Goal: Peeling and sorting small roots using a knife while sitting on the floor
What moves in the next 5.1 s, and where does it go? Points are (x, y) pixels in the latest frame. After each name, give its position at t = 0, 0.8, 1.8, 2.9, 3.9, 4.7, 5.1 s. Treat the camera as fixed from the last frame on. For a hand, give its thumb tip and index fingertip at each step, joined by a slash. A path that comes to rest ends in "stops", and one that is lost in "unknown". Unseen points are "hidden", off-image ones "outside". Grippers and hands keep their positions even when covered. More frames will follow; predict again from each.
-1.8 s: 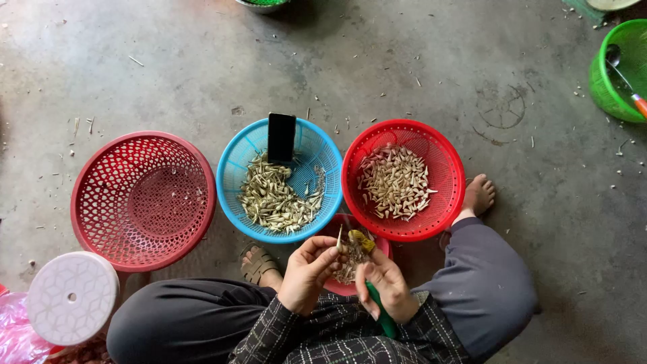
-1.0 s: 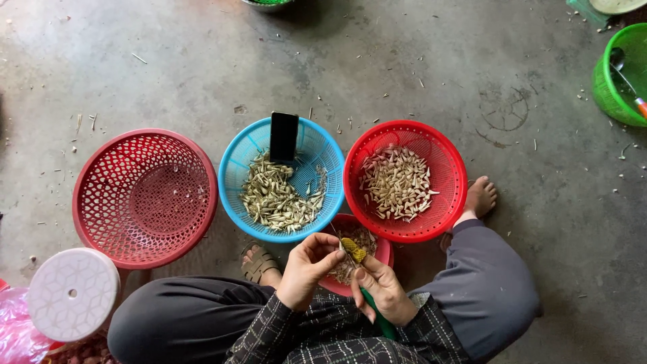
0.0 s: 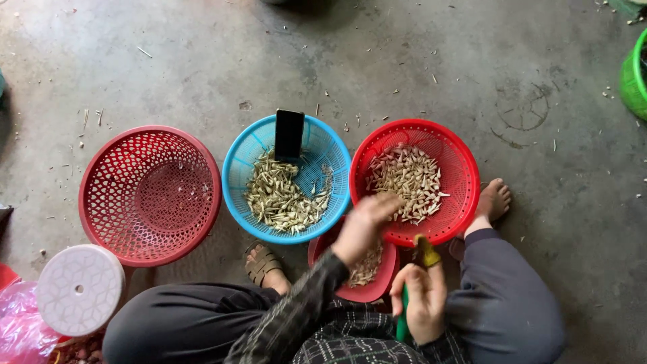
green-handled knife: (406, 286) (387, 284) (360, 306) (357, 305) (392, 299) (370, 278) (375, 293)
small pale root: hidden (337, 200) (333, 261) (333, 258) hidden hidden hidden
left hand: (383, 217)/(403, 202) (336, 205)/(337, 201) (330, 269)/(330, 259) (331, 264)/(330, 255) (377, 251)/(384, 227) (321, 209)/(316, 203) (315, 195)/(313, 192)
right hand: (412, 271)/(419, 238) (388, 270)/(378, 246) (363, 295)/(347, 261) (350, 299)/(341, 265) (394, 282)/(407, 245) (366, 283)/(360, 262) (369, 277)/(365, 277)

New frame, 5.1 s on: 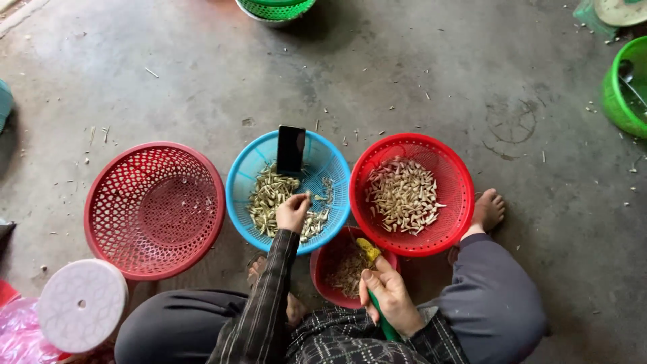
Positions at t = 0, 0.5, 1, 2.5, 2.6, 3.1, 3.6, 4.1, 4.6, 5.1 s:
green-handled knife: (372, 288) (361, 298) (359, 301) (352, 295) stops
small pale root: (307, 194) (335, 259) stops
left hand: (309, 200)/(308, 198) (331, 267)/(333, 259) (327, 271)/(325, 270) (325, 270)/(331, 265) (330, 276)/(332, 263) (327, 274)/(333, 266) (325, 276)/(328, 267) (324, 276)/(330, 259) (324, 272)/(331, 262) (320, 270)/(324, 259)
right hand: (366, 273)/(362, 273) (359, 285)/(344, 254) (357, 292)/(343, 259) (347, 294)/(346, 285) (348, 292)/(344, 258) (348, 293)/(340, 270) (350, 294)/(344, 283) (352, 290)/(344, 271) (350, 290)/(344, 274) (354, 292)/(344, 263)

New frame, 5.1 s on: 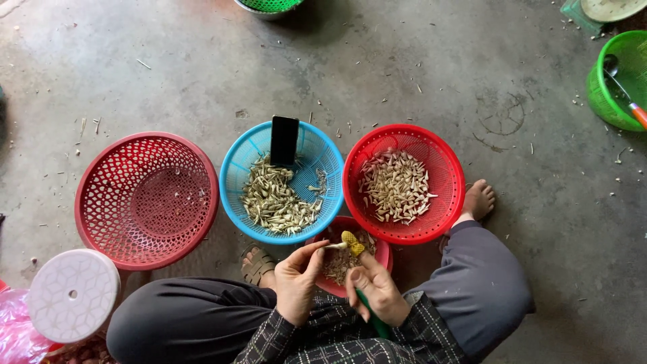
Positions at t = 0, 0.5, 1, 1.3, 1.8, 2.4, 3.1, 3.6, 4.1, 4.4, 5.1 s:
right hand: (354, 275)/(345, 248) (351, 276)/(341, 255) (349, 279)/(349, 276) (381, 297)/(361, 253) (364, 262)/(347, 252) (355, 271)/(347, 268) (356, 273)/(339, 255) (356, 275)/(343, 251) (346, 279)/(343, 269) (360, 272)/(349, 263) (349, 278)/(351, 278)

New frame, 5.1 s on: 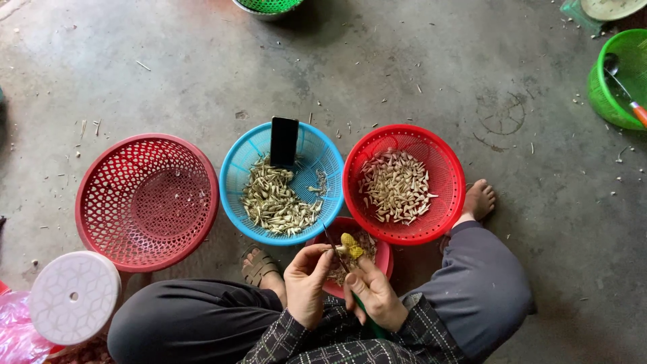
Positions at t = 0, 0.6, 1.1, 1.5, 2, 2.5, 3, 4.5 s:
green-handled knife: (351, 282) (349, 283) (350, 282) (355, 285) (358, 287) (405, 276) (376, 275) (369, 262)
left hand: (330, 257)/(329, 249) (323, 254)/(324, 243) (324, 254)/(325, 243) (323, 254)/(325, 241) (332, 250)/(334, 240) (388, 241)/(400, 219) (324, 194)/(320, 195) (316, 202)/(313, 201)
right hand: (350, 279)/(352, 278) (348, 281)/(349, 278) (350, 281)/(348, 267) (357, 276)/(343, 247) (354, 276)/(347, 258) (410, 262)/(422, 232) (376, 284)/(367, 262) (368, 261)/(362, 256)

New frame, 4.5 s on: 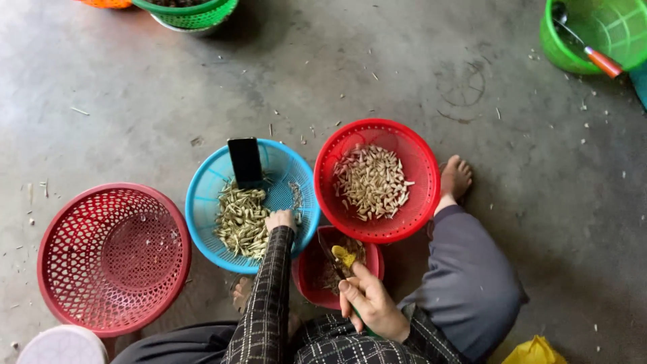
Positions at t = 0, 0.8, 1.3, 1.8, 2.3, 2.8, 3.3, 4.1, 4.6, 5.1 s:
green-handled knife: (345, 285) (366, 312) (338, 323) (337, 319) (338, 318) (338, 317) (338, 323) (343, 320) (340, 323) (338, 313)
small pale root: hidden (280, 229) (316, 282) (311, 283) (313, 282) (315, 285) (316, 282) (314, 281) (314, 282) hidden
left hand: (291, 219)/(288, 219) (273, 232)/(277, 226) (310, 292)/(308, 282) (307, 292)/(305, 282) (309, 293)/(308, 282) (311, 294)/(309, 284) (308, 292)/(311, 281) (300, 289)/(312, 283) (301, 289)/(312, 280) (313, 301)/(313, 294)
right hand: (343, 286)/(337, 279) (360, 291)/(353, 255) (332, 324)/(323, 286) (333, 322)/(322, 293) (333, 322)/(324, 282) (332, 321)/(324, 282) (333, 321)/(330, 271) (342, 311)/(326, 281) (338, 321)/(329, 287) (330, 316)/(322, 288)

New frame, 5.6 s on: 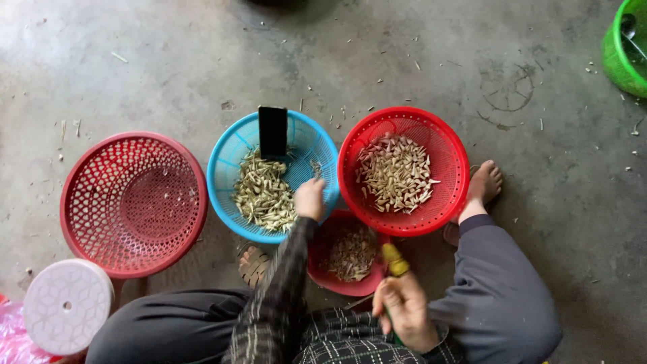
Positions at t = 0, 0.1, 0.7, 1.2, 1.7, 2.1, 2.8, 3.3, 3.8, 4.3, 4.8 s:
green-handled knife: (385, 297) (377, 290) (362, 290) (348, 302) (348, 302) (348, 301) (354, 297) (351, 294) (341, 293) (347, 298) (359, 295)
small pale root: hidden hidden (311, 207) (324, 262) (325, 263) (326, 266) (328, 264) (329, 264) (332, 256) (330, 259) (327, 261)
left hand: (323, 192)/(323, 186) (312, 200)/(310, 200) (310, 216)/(311, 209) (313, 268)/(318, 262) (315, 272)/(319, 265) (318, 274)/(321, 268) (319, 278)/(323, 263) (321, 277)/(324, 262) (319, 271)/(320, 260) (316, 270)/(322, 257) (311, 267)/(315, 257)
right hand: (383, 292)/(376, 289) (369, 295)/(369, 256) (360, 278)/(352, 265) (348, 292)/(333, 266) (347, 292)/(330, 266) (344, 291)/(334, 262) (353, 283)/(338, 256) (349, 286)/(345, 287) (338, 293)/(342, 285) (346, 291)/(342, 252) (356, 284)/(353, 261)

